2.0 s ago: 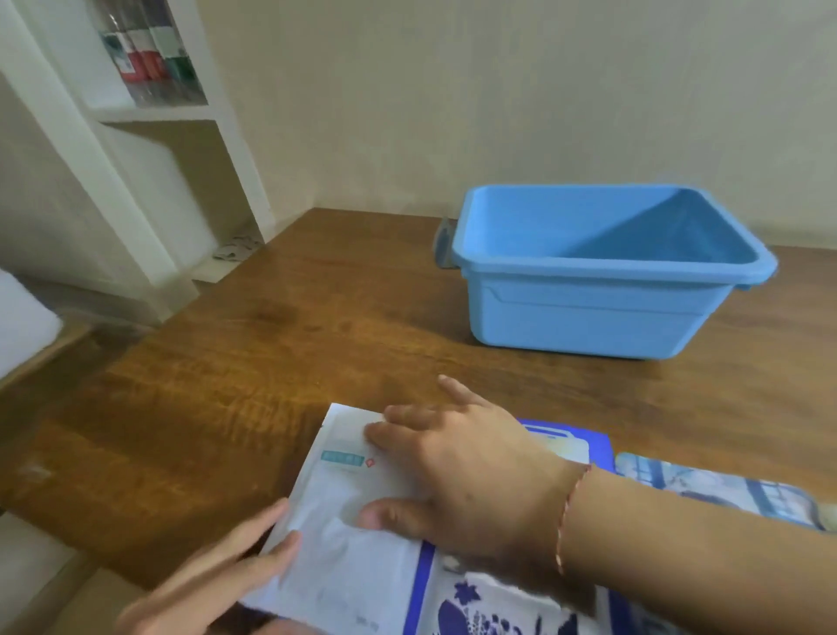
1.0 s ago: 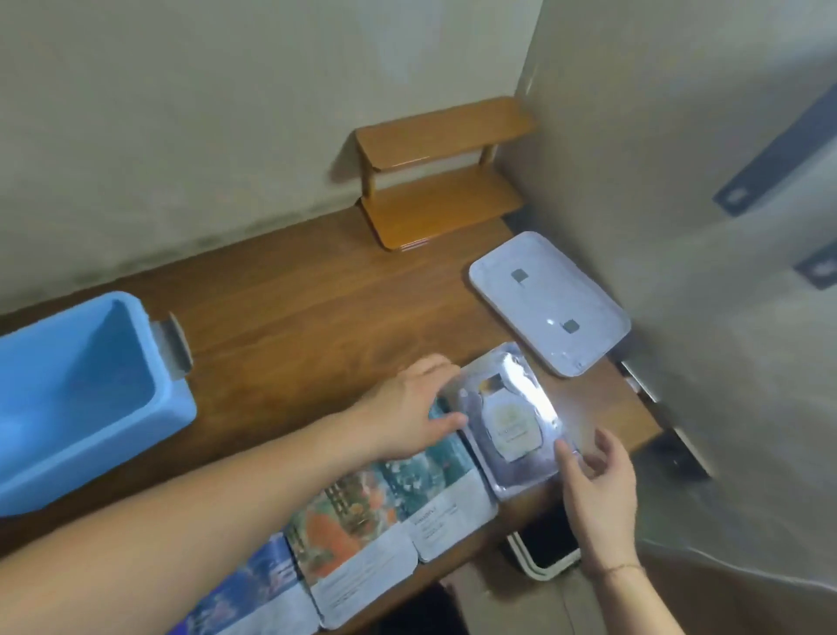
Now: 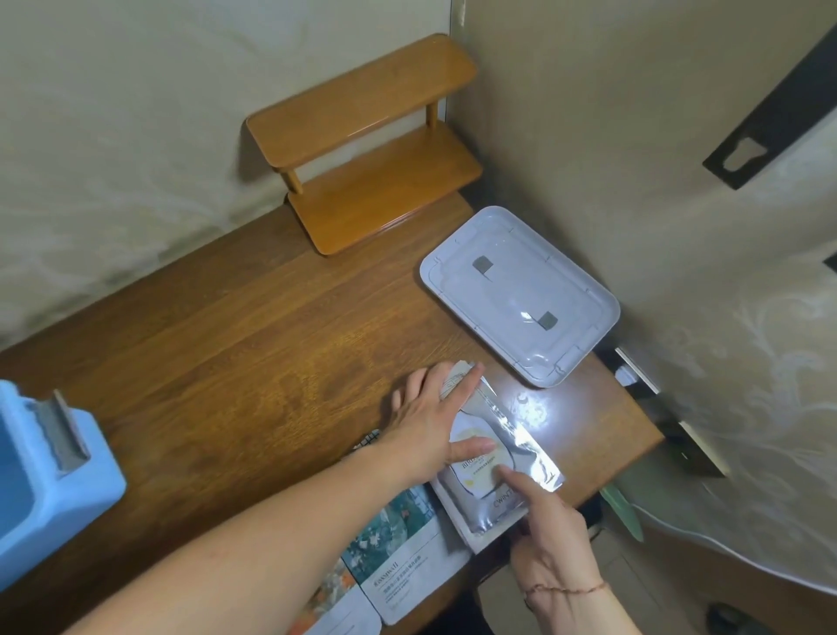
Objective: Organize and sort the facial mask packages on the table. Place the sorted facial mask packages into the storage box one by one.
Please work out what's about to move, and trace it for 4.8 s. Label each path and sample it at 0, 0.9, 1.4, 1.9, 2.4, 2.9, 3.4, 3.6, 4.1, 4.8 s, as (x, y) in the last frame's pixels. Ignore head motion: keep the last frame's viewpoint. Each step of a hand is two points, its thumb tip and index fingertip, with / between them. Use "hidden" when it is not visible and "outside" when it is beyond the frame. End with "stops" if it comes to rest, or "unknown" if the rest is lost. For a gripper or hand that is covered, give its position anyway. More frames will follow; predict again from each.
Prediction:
stack of silver foil mask packets: (487, 456) (500, 414) (238, 362) (211, 360) (218, 317) (229, 307) (59, 483) outside outside outside
left hand: (494, 440)/(480, 363) (481, 409)/(398, 383) (229, 372)/(229, 346) (199, 360)/(183, 350) (212, 336)/(198, 323) (238, 338)/(225, 324) (29, 456)/(58, 416) outside outside outside
right hand: (491, 475)/(503, 471) (512, 436)/(522, 390) (293, 401)/(275, 309) (228, 391)/(218, 316) (211, 332)/(232, 288) (212, 333)/(214, 310) (2, 486)/(39, 468) outside outside outside

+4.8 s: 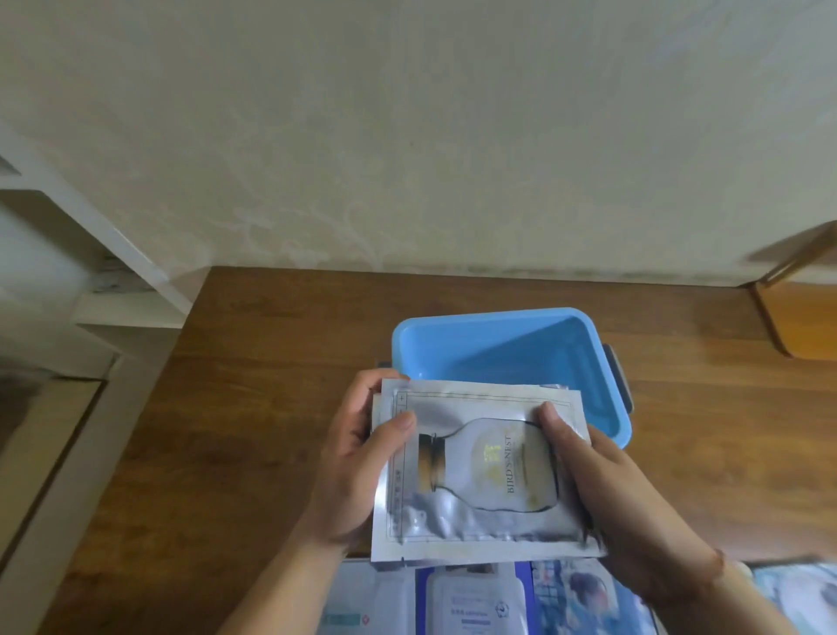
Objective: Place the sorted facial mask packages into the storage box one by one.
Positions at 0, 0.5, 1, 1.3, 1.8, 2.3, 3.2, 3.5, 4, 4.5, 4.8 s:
stack of silver foil mask packets: (481, 471) (491, 410) (491, 373) (490, 390) (487, 391) (479, 392) (482, 402) (479, 409) (475, 409) (474, 415) (521, 409)
left hand: (416, 416)/(420, 388) (430, 368)/(433, 350) (459, 339)/(455, 316) (462, 391)/(452, 329) (492, 425)/(485, 342) (489, 419)/(463, 359) (442, 402)/(439, 343) (471, 394)/(433, 360) (429, 412)/(456, 378) (426, 431)/(459, 374) (544, 414)/(540, 384)
right hand: (540, 410)/(507, 411) (528, 378)/(508, 382) (509, 349)/(510, 365) (500, 368)/(514, 392) (507, 393)/(514, 354) (471, 400)/(484, 363) (510, 385)/(516, 355) (512, 410)/(518, 395) (512, 430)/(472, 372) (515, 442)/(473, 376) (698, 350)/(703, 297)

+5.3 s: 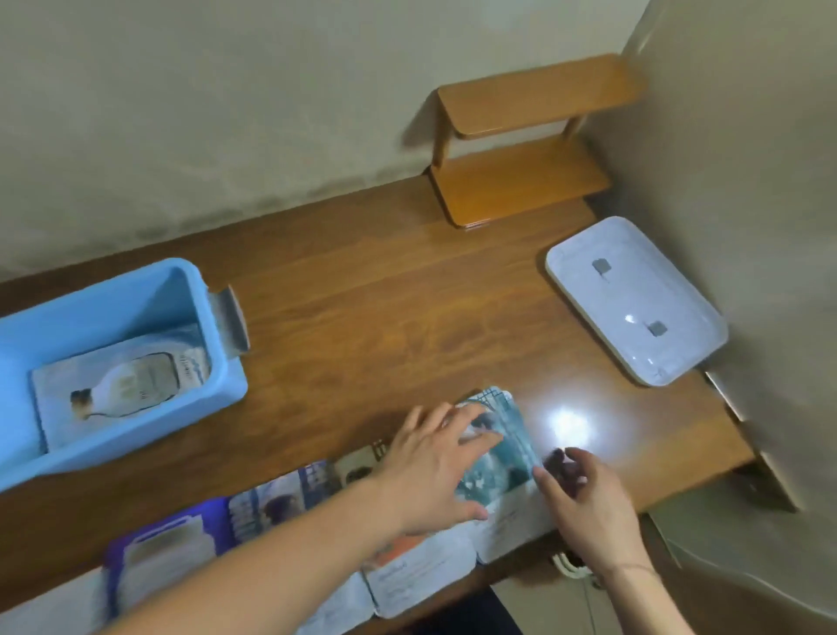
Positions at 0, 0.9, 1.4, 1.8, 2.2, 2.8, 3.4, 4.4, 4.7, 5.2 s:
stack of teal illustrated mask packets: (500, 471) (510, 352) (484, 317) (437, 303) (331, 339) (110, 392) (136, 379) (132, 388) (118, 388) (118, 388)
stack of orange illustrated mask packets: (412, 556) (412, 556) (412, 556) (412, 556) (412, 556) (412, 556) (412, 556) (412, 556) (412, 556) (406, 524)
left hand: (489, 505)/(500, 427) (516, 356)/(489, 329) (487, 331)/(495, 307) (449, 306)/(440, 287) (263, 334)/(231, 298) outside (42, 399)/(21, 339) (80, 424)/(92, 337) (174, 429)/(186, 392) (379, 536)/(406, 466)
right hand: (531, 467)/(551, 459) (538, 364)/(535, 346) (515, 327)/(514, 302) (492, 328)/(466, 317) (377, 331)/(370, 307) (145, 357)/(128, 345) (174, 348)/(169, 355) (134, 400)/(90, 319) (323, 361)/(331, 335) (420, 485)/(443, 495)

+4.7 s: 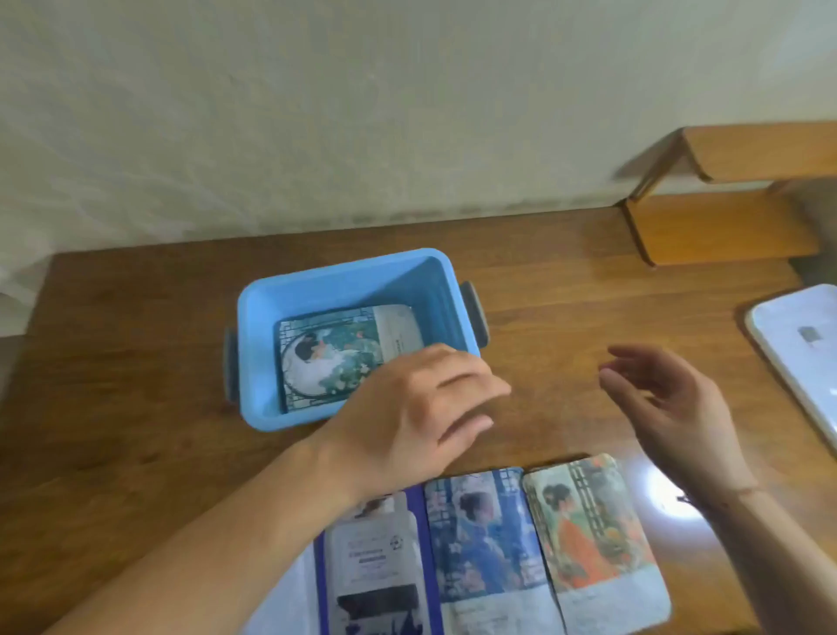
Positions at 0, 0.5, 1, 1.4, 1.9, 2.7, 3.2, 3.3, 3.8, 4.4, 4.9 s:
stack of orange illustrated mask packets: (596, 543) (583, 552) (605, 530) (617, 454) (605, 361) (573, 329) (394, 328) (360, 330) (359, 351) (348, 358) (347, 355)
left hand: (483, 412)/(495, 379) (578, 559)/(604, 495) (613, 515)/(607, 427) (628, 392)/(612, 366) (611, 372)/(588, 367) (556, 316)/(525, 297) (316, 348)/(276, 275) (291, 358)/(259, 282) (323, 355)/(335, 294) (306, 383)/(343, 305) (462, 500)/(465, 470)
right hand: (597, 377)/(601, 353) (628, 519)/(636, 534) (633, 536)/(661, 526) (649, 458)/(637, 435) (615, 382)/(628, 357) (632, 341)/(606, 323) (432, 297)/(425, 298) (394, 304)/(388, 306) (374, 335)/(380, 344) (378, 388)/(357, 305) (526, 443)/(535, 427)

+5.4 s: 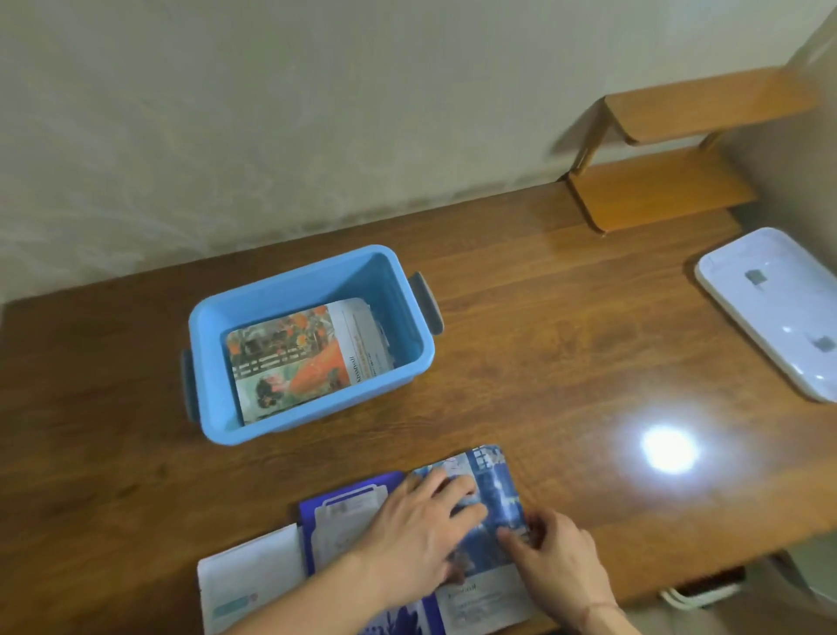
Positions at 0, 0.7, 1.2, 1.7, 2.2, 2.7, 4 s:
stack of blue illustrated mask packets: (481, 539) (492, 426) (488, 414) (371, 351) (321, 351) (312, 362) (308, 355)
stack of purple-bordered mask packets: (356, 530) (356, 530) (356, 530) (356, 530) (356, 530) (356, 530) (365, 572)
left hand: (463, 567)/(479, 512) (503, 444)/(496, 412) (505, 437)/(498, 414) (297, 331)/(245, 304) (289, 372)/(273, 311) (279, 403)/(286, 312) (371, 600)/(361, 488)
right hand: (494, 528)/(508, 531) (510, 438)/(506, 416) (511, 434)/(501, 407) (391, 353)/(401, 320) (334, 339)/(349, 327) (342, 384)/(293, 315) (385, 558)/(399, 544)

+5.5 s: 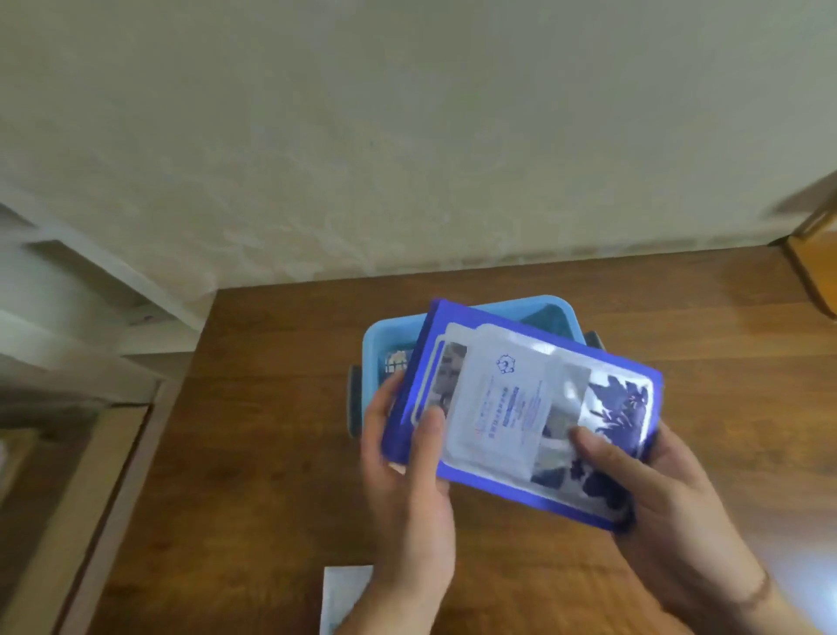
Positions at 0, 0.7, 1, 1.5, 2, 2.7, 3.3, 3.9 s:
stack of purple-bordered mask packets: (523, 414) (460, 383) (458, 392) (441, 395) (426, 419) stops
stack of white mask packets: (345, 596) (345, 596) (345, 596) (345, 596) outside (374, 622) (384, 513) (459, 388)
left hand: (465, 410)/(410, 369) (447, 431)/(438, 345) (430, 439)/(442, 347) (416, 437)/(426, 346) outside/(324, 615) outside/(352, 565) (423, 571)/(369, 478) (406, 400)/(390, 361)
right hand: (572, 434)/(562, 405) (494, 388)/(513, 373) (501, 422)/(472, 341) (482, 415)/(470, 332) outside (422, 603)/(421, 597) (443, 589)/(454, 481) (488, 365)/(500, 345)

